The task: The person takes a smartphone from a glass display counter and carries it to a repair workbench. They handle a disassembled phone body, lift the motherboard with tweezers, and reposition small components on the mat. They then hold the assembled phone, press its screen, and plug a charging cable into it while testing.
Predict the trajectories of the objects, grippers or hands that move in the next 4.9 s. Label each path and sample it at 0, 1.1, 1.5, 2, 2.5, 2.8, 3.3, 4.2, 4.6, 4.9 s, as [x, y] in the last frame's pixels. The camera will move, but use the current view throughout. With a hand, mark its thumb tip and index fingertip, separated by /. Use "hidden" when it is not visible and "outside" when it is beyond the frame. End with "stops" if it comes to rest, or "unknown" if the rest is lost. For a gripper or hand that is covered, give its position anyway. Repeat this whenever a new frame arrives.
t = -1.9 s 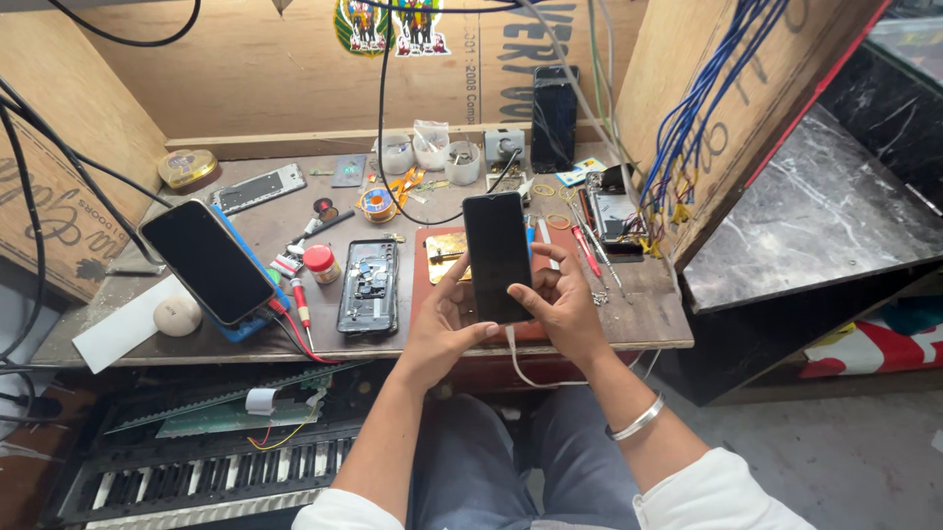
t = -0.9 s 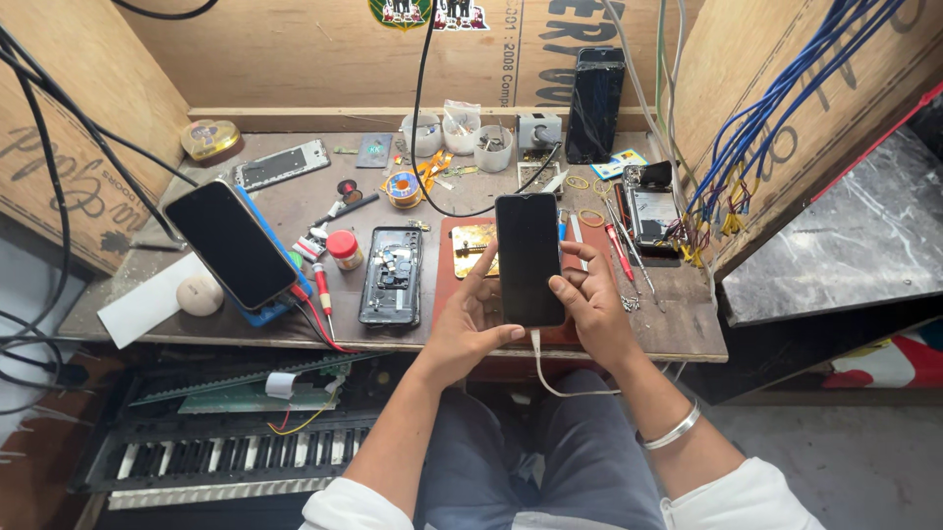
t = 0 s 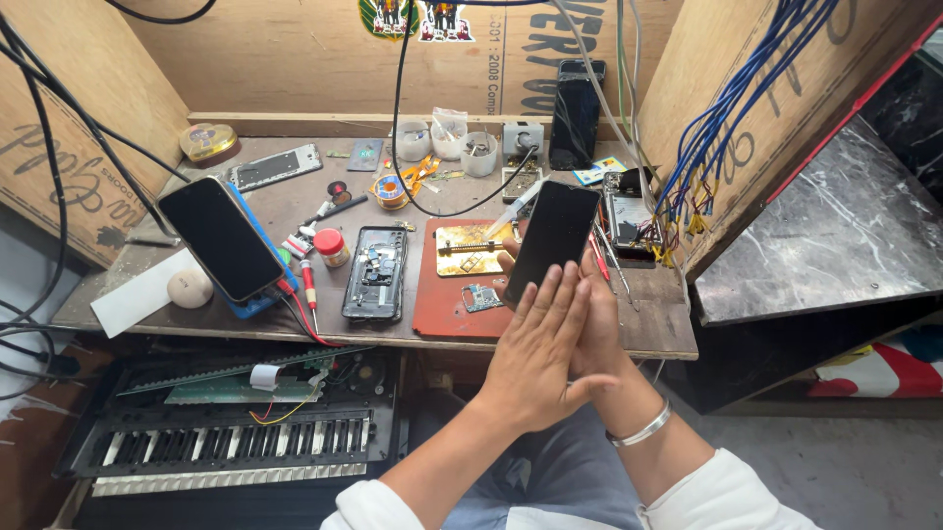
black smartphone: [553, 244] [528, 271] [529, 314] [546, 281] [529, 261] [501, 279] [494, 288] stops
left hand: [620, 381]/[578, 274] [628, 379]/[618, 262] [595, 268]/[599, 187] [485, 226]/[481, 202] [519, 288]/[486, 228] [485, 262]/[476, 213] [476, 270]/[473, 241] [478, 270]/[474, 240] [475, 274]/[479, 243] [484, 273]/[478, 238]
right hand: [594, 250]/[523, 239] [586, 287]/[530, 258] [567, 292]/[508, 286] [595, 279]/[528, 271] [563, 254]/[509, 252] [535, 267]/[486, 275] [523, 276]/[479, 291] stops

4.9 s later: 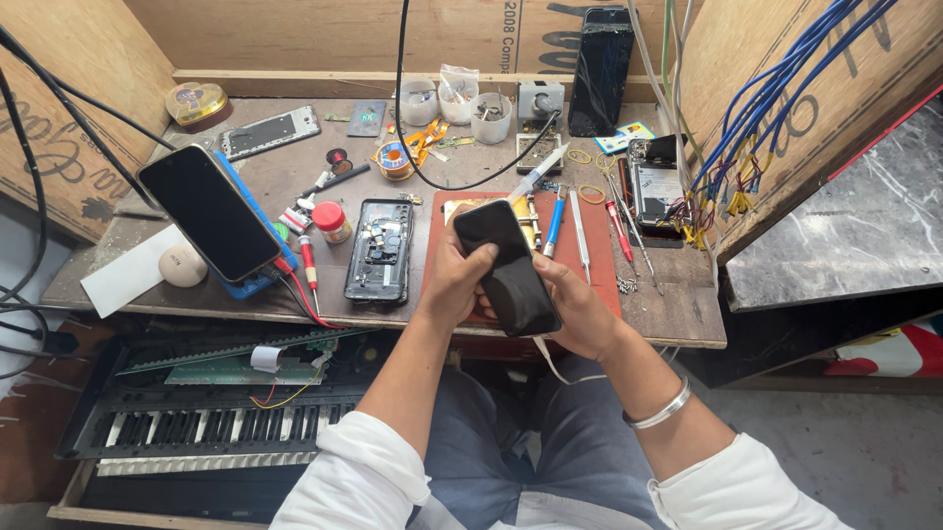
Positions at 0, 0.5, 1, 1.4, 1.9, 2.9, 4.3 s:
black smartphone: [507, 268] [510, 266] [511, 268] [509, 268] [508, 269] [508, 269] [527, 250]
left hand: [496, 249]/[490, 211] [507, 256]/[485, 196] [509, 259]/[486, 206] [507, 254]/[485, 208] [505, 251]/[484, 209] [507, 246]/[483, 206] [475, 223]/[457, 184]
right hand: [540, 257]/[490, 268] [539, 256]/[494, 262] [538, 256]/[498, 260] [538, 257]/[497, 261] [537, 256]/[497, 257] [538, 255]/[491, 266] [563, 234]/[512, 233]

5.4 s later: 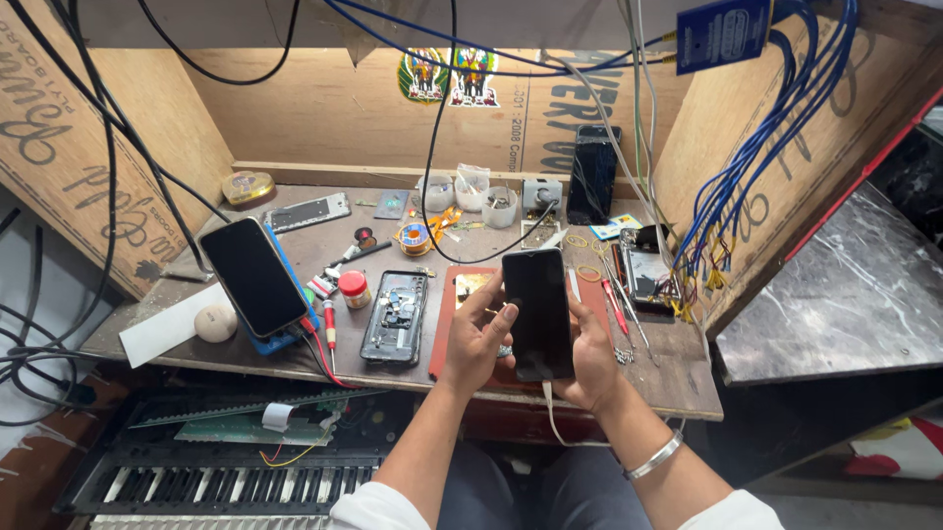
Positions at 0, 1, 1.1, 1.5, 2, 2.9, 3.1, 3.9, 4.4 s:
right hand: [573, 295]/[523, 291] [577, 303]/[523, 304] [576, 301]/[525, 302] [578, 298]/[522, 292] [579, 299]/[525, 297] [579, 299]/[525, 300] [579, 299]/[527, 300] [584, 295]/[523, 298] [608, 288]/[517, 290]

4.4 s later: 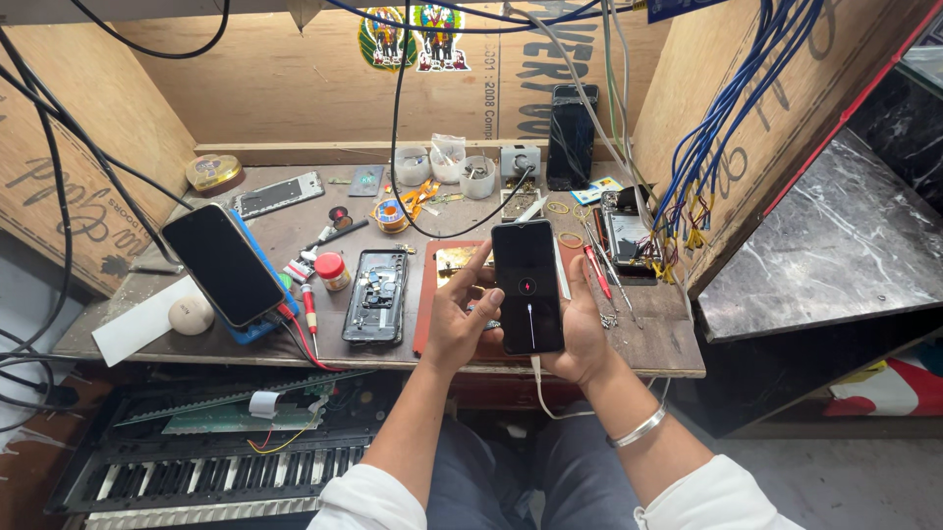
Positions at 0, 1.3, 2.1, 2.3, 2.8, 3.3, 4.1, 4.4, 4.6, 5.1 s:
black smartphone: [528, 287] [529, 287] [524, 291] [514, 295] [495, 284] [485, 278] [482, 280] [482, 279] [483, 278] [472, 274]
white charging cable: [541, 397] [541, 397] [541, 397] [541, 397] [541, 397] [539, 346] [535, 343] [534, 343] [535, 342] [531, 354]
left hand: [503, 294]/[489, 242] [504, 293]/[490, 239] [512, 291]/[480, 230] [516, 299]/[489, 243] [494, 281]/[479, 251] [481, 273]/[459, 250] [475, 271]/[457, 255] [475, 271]/[456, 255] [476, 271]/[458, 256] [464, 267]/[451, 255]
right hand: [586, 253]/[495, 260] [581, 253]/[500, 261] [576, 255]/[493, 268] [572, 257]/[488, 277] [543, 293]/[510, 282] [538, 356]/[539, 326] [542, 359]/[528, 326] [543, 358]/[529, 325] [544, 359]/[528, 325] [544, 368]/[542, 321]

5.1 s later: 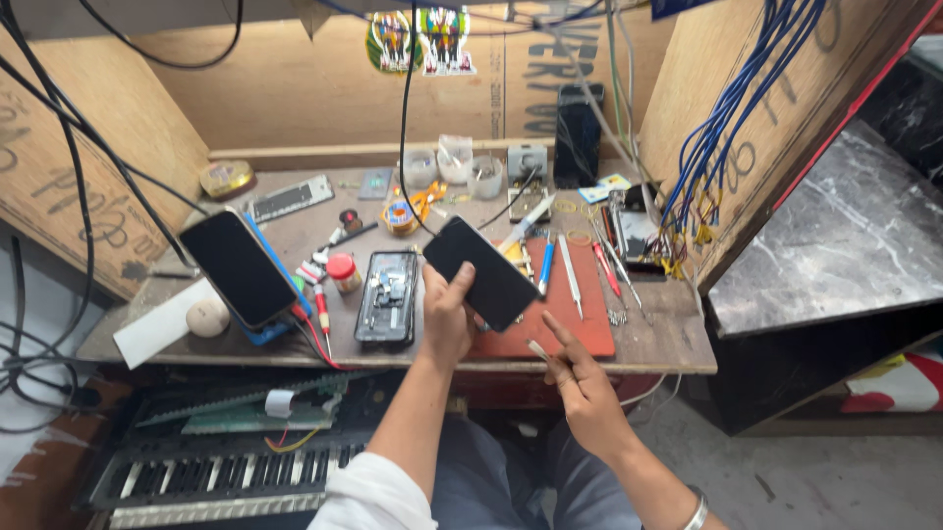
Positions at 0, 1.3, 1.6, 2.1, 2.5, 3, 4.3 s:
white charging cable: [541, 352] [534, 333] [541, 330] [541, 336] [539, 332] [557, 384] [557, 384]
left hand: [473, 266]/[460, 255] [474, 269]/[455, 252] [480, 274]/[457, 253] [481, 282]/[454, 250] [468, 280]/[450, 248] [473, 283]/[457, 250] [483, 285]/[466, 253]
right hand: [554, 366]/[552, 319] [535, 337]/[529, 334] [539, 335]/[532, 337] [539, 341]/[533, 344] [531, 343]/[528, 342] [552, 267]/[539, 270] [526, 278]/[520, 280]

